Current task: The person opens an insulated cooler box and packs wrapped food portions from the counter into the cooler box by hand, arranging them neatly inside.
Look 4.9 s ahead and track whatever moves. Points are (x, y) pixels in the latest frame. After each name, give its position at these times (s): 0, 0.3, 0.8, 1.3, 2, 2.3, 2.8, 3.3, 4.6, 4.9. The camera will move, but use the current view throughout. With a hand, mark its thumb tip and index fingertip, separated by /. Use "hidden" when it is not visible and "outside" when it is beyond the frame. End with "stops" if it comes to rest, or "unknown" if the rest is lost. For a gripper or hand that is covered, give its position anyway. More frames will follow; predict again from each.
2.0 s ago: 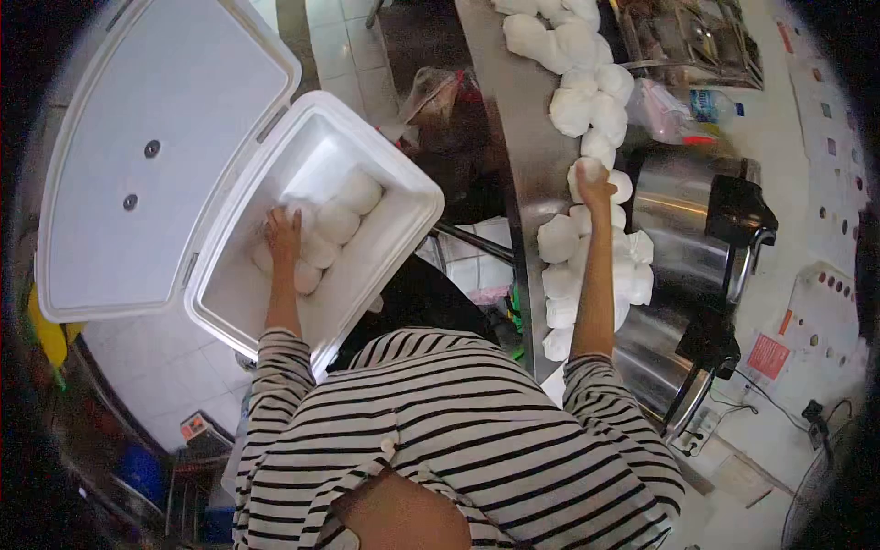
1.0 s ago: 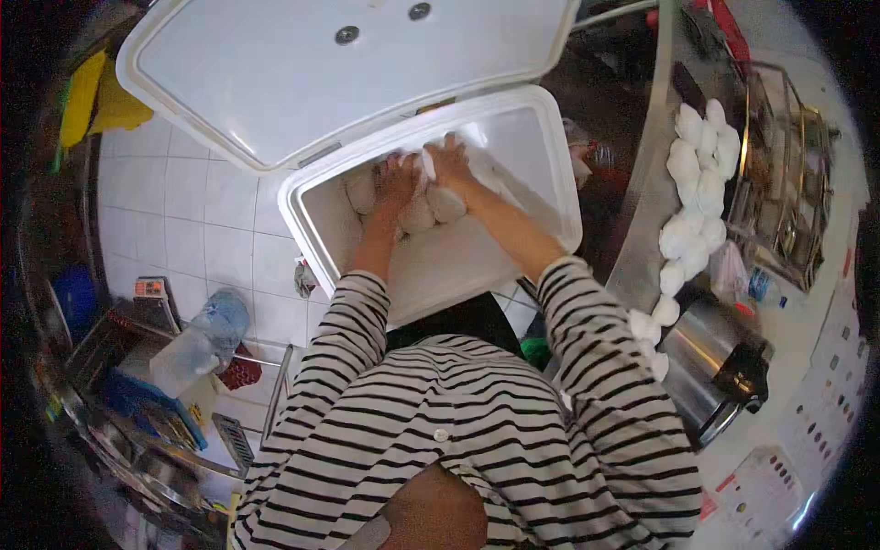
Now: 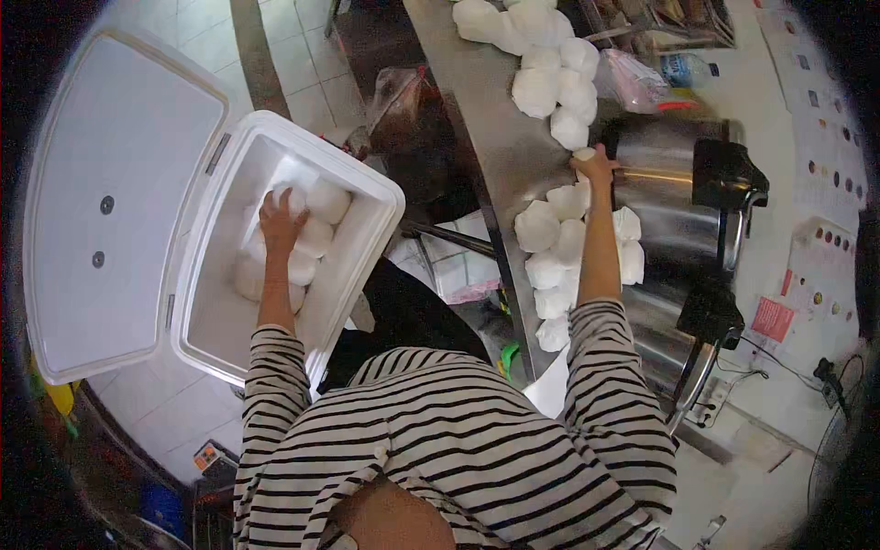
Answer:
white wrapped food portion: (286, 201) (280, 206) (280, 209) (279, 212) (264, 240) stops
white wrapped food portion: (587, 162) (598, 157) (281, 231) (312, 199) (287, 210) (281, 210) stops
white wrapped food portion: (536, 225) (536, 225) (536, 225) (536, 225) (536, 225) (536, 225) (536, 225) (534, 221) (325, 200) (320, 196)
left hand: (305, 211)/(288, 188) (295, 201)/(286, 185) (292, 212)/(287, 195) (288, 207)/(271, 195) (276, 240)/(252, 237) (271, 249)/(248, 251) (278, 251)/(249, 247) (289, 281)/(285, 271) (298, 276)/(292, 274) (299, 279)/(290, 277)
right hand: (569, 163)/(601, 150) (585, 155)/(599, 136) (296, 248)/(261, 231) (299, 189)/(276, 178) (296, 216)/(262, 206) (293, 227)/(260, 212) (392, 186)/(375, 166) (512, 234)/(537, 201) (312, 182)/(325, 170) (306, 184)/(318, 171)

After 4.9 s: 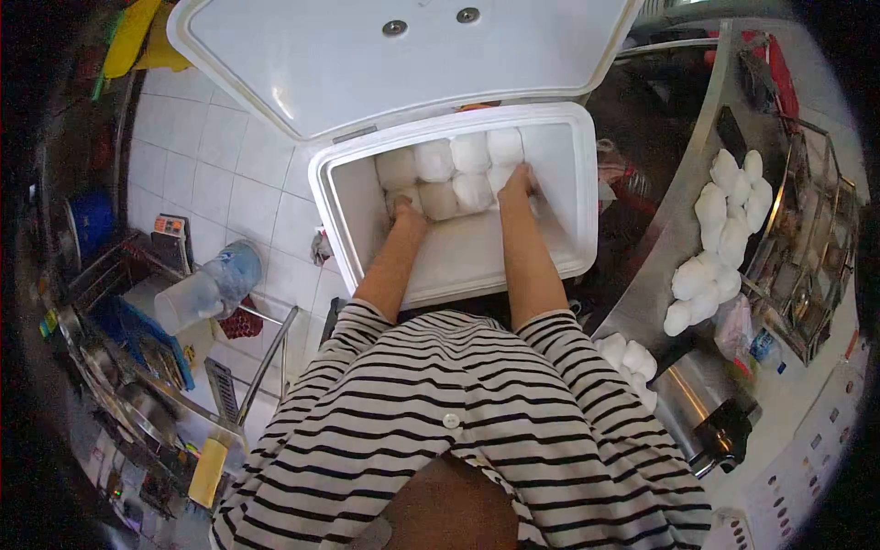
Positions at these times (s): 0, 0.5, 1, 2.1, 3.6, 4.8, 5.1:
white wrapped food portion: hidden hidden hidden hidden hidden (459, 187) (429, 154)
left hand: (428, 214)/(421, 204) (445, 208)/(437, 192) (442, 213)/(439, 191) (308, 202)/(294, 193) (421, 204)/(420, 182) (412, 200)/(394, 162) (416, 186)/(401, 156)
right hand: (506, 162)/(520, 163) (464, 169)/(476, 164) (456, 164)/(466, 155) (596, 371)/(624, 318) (664, 325)/(663, 316) (449, 217)/(472, 163) (419, 170)/(438, 136)

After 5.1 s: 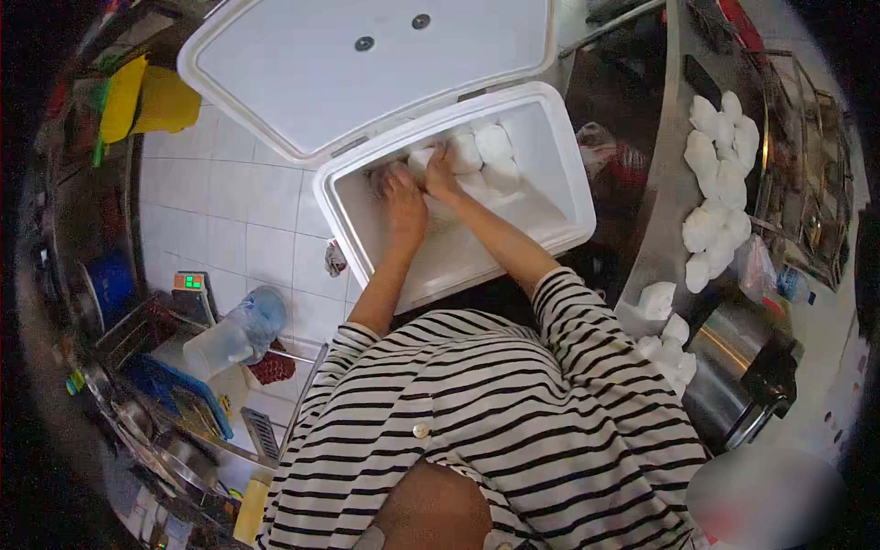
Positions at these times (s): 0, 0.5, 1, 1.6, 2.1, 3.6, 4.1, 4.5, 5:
white wrapped food portion: (657, 300) (657, 300) (662, 270) (477, 178) (460, 151) (474, 152) (457, 150) stops
white wrapped food portion: hidden hidden hidden hidden hidden (608, 250) (490, 141) stops
left hand: (417, 194)/(398, 169) (444, 190)/(454, 165) (452, 169)/(451, 158) (471, 164)/(453, 156) (445, 184)/(442, 154) (480, 184)/(484, 157) (463, 175)/(471, 150) (464, 174)/(471, 149) (458, 173)/(464, 152)
right hand: (417, 180)/(429, 146) (693, 233)/(695, 230) (681, 278)/(673, 246) (474, 184)/(475, 158) (451, 143)/(472, 134) (611, 287)/(639, 228) (489, 156)/(474, 123) (488, 141)/(473, 124) (487, 136)/(495, 122)

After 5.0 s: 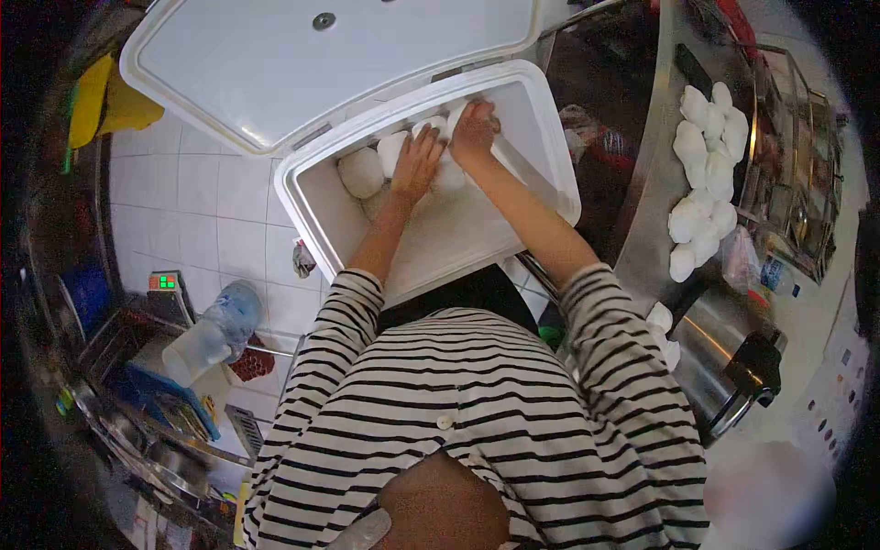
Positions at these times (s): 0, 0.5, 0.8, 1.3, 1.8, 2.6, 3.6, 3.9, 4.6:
left hand: (435, 161)/(442, 139) (434, 183)/(428, 157) (460, 167)/(463, 127) (459, 168)/(467, 141) (456, 183)/(464, 153) (452, 189)/(456, 165) (419, 196)/(417, 178) (399, 203)/(395, 183) (384, 198)/(383, 179)
right hand: (465, 121)/(475, 107) (480, 136)/(483, 115) (560, 159)/(581, 139) (552, 165)/(576, 146) stops

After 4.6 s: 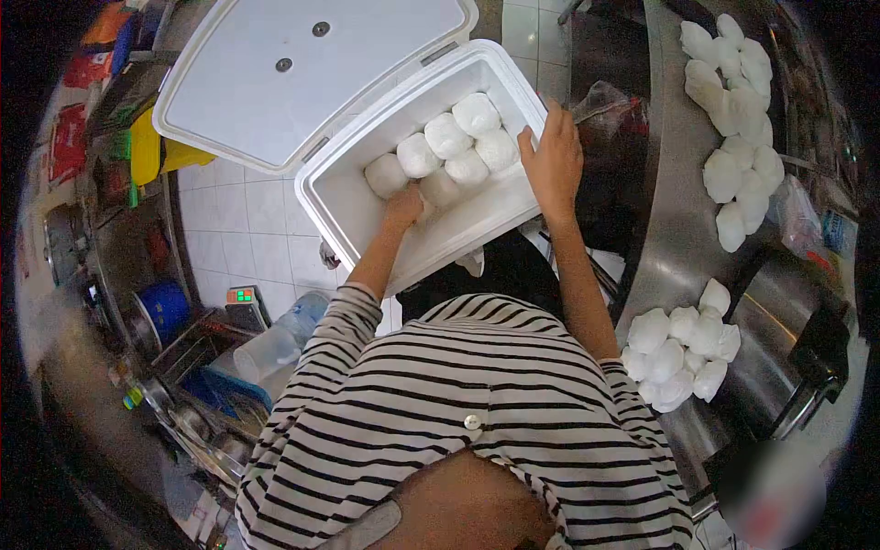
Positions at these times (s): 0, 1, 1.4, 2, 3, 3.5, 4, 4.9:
white wrapped food portion: (648, 330) (651, 316) (636, 263) (394, 207) (418, 204) (412, 201) (401, 202) hidden
white wrapped food portion: (714, 298) (714, 298) (714, 298) hidden (719, 300) (714, 301) (442, 193) (442, 189)
left hand: (415, 197)/(413, 180) (410, 201)/(415, 184) (314, 223)/(310, 206) (326, 221)/(310, 217) (424, 215)/(426, 197) (423, 215)/(421, 200) (421, 203)/(400, 193) (438, 204)/(428, 171)
right hand: (530, 128)/(552, 104) (628, 319)/(664, 295) (628, 282)/(651, 239) (411, 225)/(386, 210) (705, 298)/(714, 297) (697, 312)/(724, 310) (427, 201)/(423, 176) (429, 185)/(432, 177)

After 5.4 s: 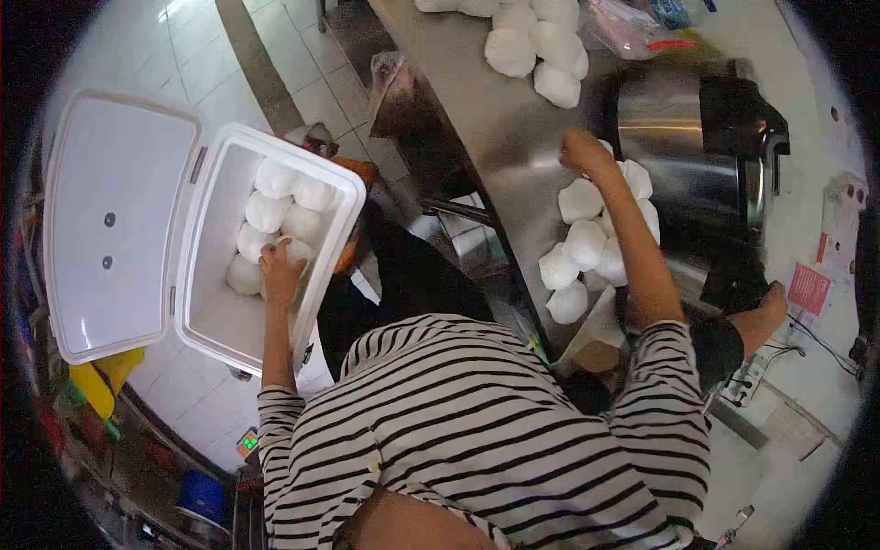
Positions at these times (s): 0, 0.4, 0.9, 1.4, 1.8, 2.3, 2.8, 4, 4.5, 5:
white wrapped food portion: (600, 155) (593, 158) (358, 178) (324, 209) (311, 222) (312, 220) (302, 221) (295, 229) hidden hidden
white wrapped food portion: hidden hidden hidden hidden hidden hidden (603, 180) (280, 204) (296, 197) (315, 195)
left hand: (302, 263)/(287, 241) (303, 262)/(288, 241) (302, 256)/(293, 242) (297, 258)/(278, 245) (293, 254)/(278, 244) (292, 246)/(274, 238) (315, 231)/(306, 209) (313, 231)/(300, 217) (308, 227)/(297, 215) (321, 203)/(316, 186)
right hand: (560, 155)/(567, 142) (564, 214)/(578, 177) (372, 223)/(337, 131) (325, 232)/(317, 189) (301, 240)/(306, 196) (311, 224)/(305, 204) (513, 120)/(506, 109) (290, 215)/(284, 182) (300, 201)/(299, 184) (628, 161)/(629, 154)

